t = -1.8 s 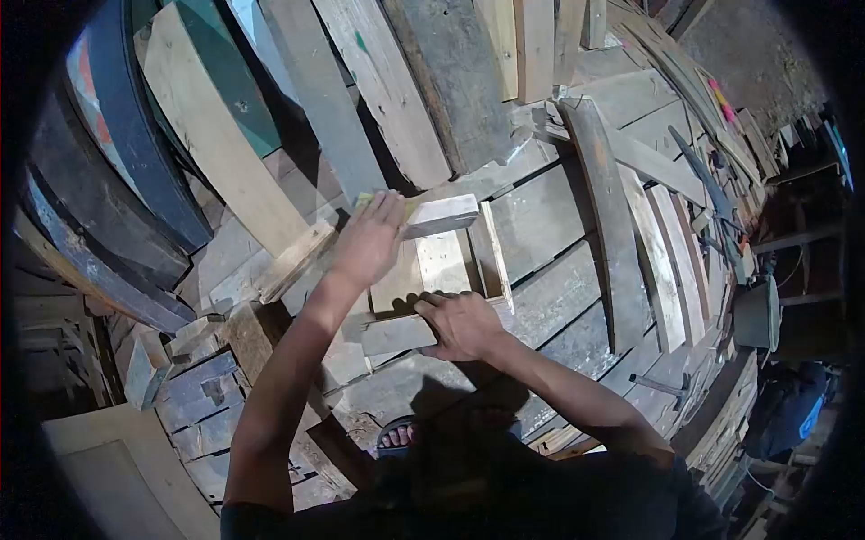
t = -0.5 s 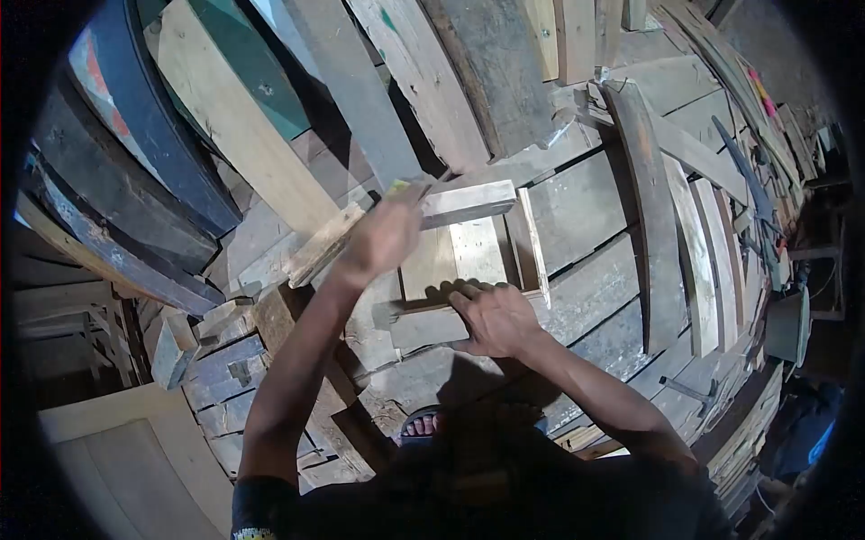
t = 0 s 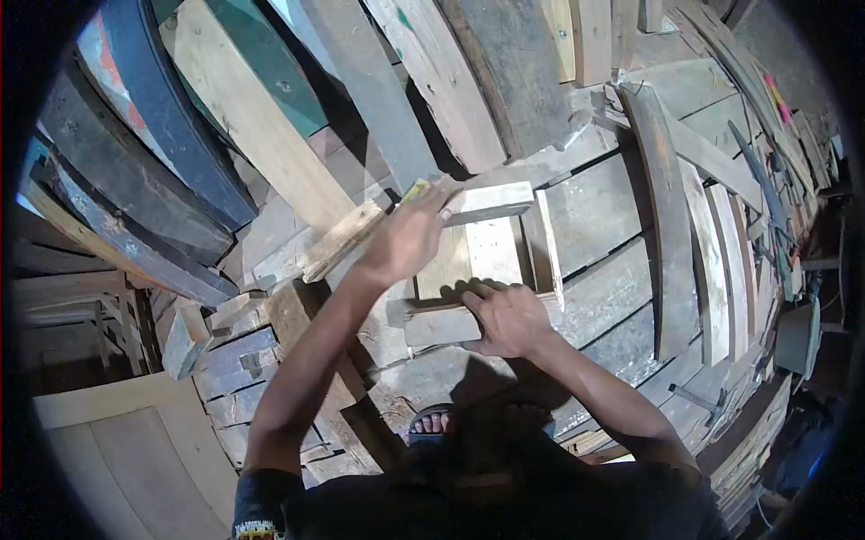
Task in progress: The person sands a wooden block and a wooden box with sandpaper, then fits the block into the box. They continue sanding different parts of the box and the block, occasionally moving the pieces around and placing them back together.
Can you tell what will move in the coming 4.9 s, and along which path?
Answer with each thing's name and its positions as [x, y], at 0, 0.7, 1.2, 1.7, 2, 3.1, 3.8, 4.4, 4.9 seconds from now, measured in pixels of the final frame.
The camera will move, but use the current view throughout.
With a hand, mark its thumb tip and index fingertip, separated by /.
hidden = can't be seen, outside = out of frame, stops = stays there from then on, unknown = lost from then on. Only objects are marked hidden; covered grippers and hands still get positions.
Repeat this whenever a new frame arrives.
open wooden box: [482, 259] [483, 260] [457, 282] [452, 294] [459, 291] [453, 291] [460, 284] [454, 289] [452, 288]
purple and yellow sandpaper: [427, 189] [436, 188] [356, 278] [358, 304] [386, 258] [347, 330] [370, 270] [378, 247] [384, 252]
left hand: [437, 207]/[439, 195] [431, 211]/[425, 199] [362, 290]/[360, 302] [363, 318]/[359, 331] [390, 272]/[392, 274] [356, 359]/[359, 360] [398, 285]/[391, 257] [395, 265]/[398, 238] [378, 274]/[377, 273]
right hand: [465, 341]/[469, 297] [466, 341]/[470, 296] [495, 367]/[473, 323] [501, 384]/[481, 338] [496, 386]/[479, 338] [489, 377]/[471, 339] [482, 379]/[469, 339] [450, 354]/[443, 341] [453, 355]/[449, 346]

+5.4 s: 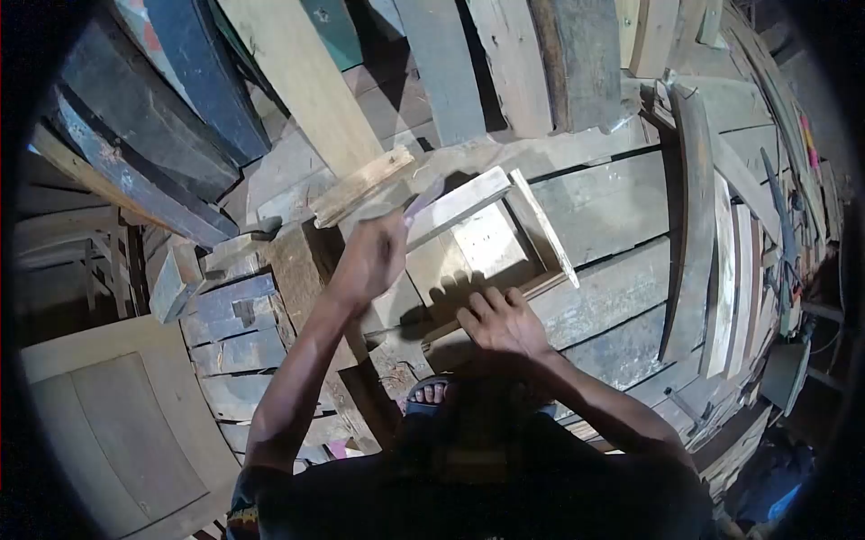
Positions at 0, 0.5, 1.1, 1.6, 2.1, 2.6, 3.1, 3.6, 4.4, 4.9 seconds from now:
purple and yellow sandpaper: [419, 204] [412, 202] [406, 210] [401, 210] [420, 199] [387, 214] [407, 207] [399, 210] stops
left hand: [408, 228]/[403, 237] [399, 230]/[390, 238] [390, 232]/[384, 241] [401, 231]/[394, 242] [417, 218]/[410, 212] [396, 239]/[400, 225] [418, 240]/[412, 227] [403, 233]/[403, 226] stops

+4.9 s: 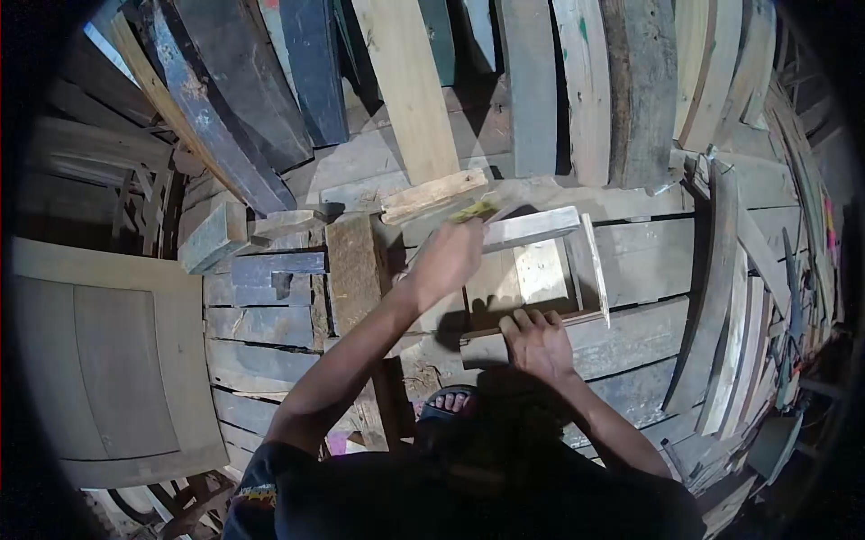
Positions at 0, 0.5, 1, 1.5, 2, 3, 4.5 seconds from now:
open wooden box: [531, 275] [533, 276] [533, 276] [529, 275] [529, 276] [545, 243] [594, 265]
purple and yellow sandpaper: [478, 213] [475, 210] [475, 216] [414, 320] [409, 351] stops
rough pale wooden block: [435, 194] [435, 194] [435, 194] [435, 194] [433, 194] [404, 162] [569, 259]
left hand: [478, 235]/[475, 237] [476, 230]/[470, 236] [460, 242]/[460, 242] [408, 321]/[400, 327] [416, 230]/[404, 199] [376, 191]/[380, 180] [540, 344]/[544, 239]
right hand: [512, 336]/[511, 327] [511, 336]/[511, 326] [514, 339]/[511, 322] [514, 335]/[513, 323] [515, 337]/[513, 325] [498, 328]/[544, 298] [522, 347]/[557, 319]

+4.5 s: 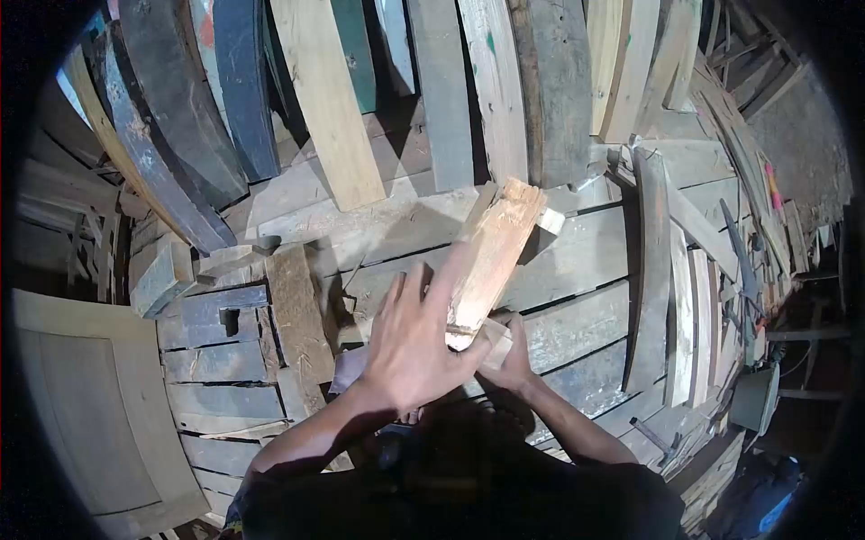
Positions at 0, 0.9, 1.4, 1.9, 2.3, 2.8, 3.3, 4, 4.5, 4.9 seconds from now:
open wooden box: [520, 263] [504, 267] [453, 256] [435, 226] [459, 254] [464, 271] [456, 261] [471, 227] [476, 213] [477, 220]
rough pale wooden block: [489, 259] [486, 246] [407, 223] [383, 168] [420, 190] [454, 219] [440, 183] [458, 268] [489, 255] [482, 269]
left hand: [467, 339]/[454, 241] [476, 336]/[448, 237] [373, 298]/[358, 210] [362, 238]/[339, 175] [406, 251]/[387, 178] [417, 275]/[424, 188] [381, 241]/[404, 143] [384, 290]/[396, 226] [448, 283]/[443, 218] [446, 293]/[445, 225]
right hand: [462, 351]/[491, 319] [517, 242]/[529, 195] [470, 215]/[489, 192] [484, 213]/[507, 194] [509, 282]/[541, 266] [506, 243]/[536, 203] [495, 255]/[534, 207] [500, 318]/[533, 234] [508, 286]/[522, 238] [509, 290]/[525, 241]

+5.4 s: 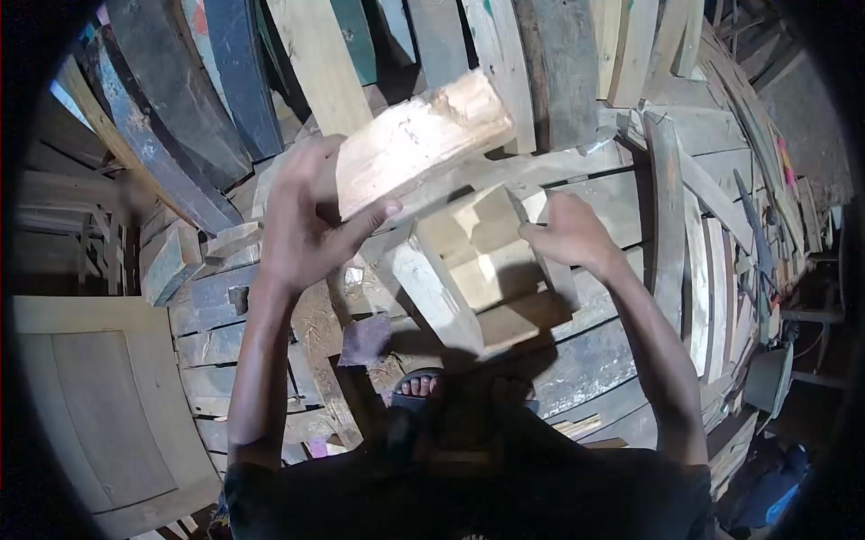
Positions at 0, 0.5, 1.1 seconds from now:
open wooden box: [484, 267] [493, 283] [501, 280]
rough pale wooden block: [422, 142] [489, 243] [509, 248]
left hand: [392, 206]/[358, 148] [446, 273]/[442, 216] [482, 275]/[475, 225]
right hand: [526, 223]/[554, 228] [540, 212]/[550, 221] [561, 234]/[555, 222]

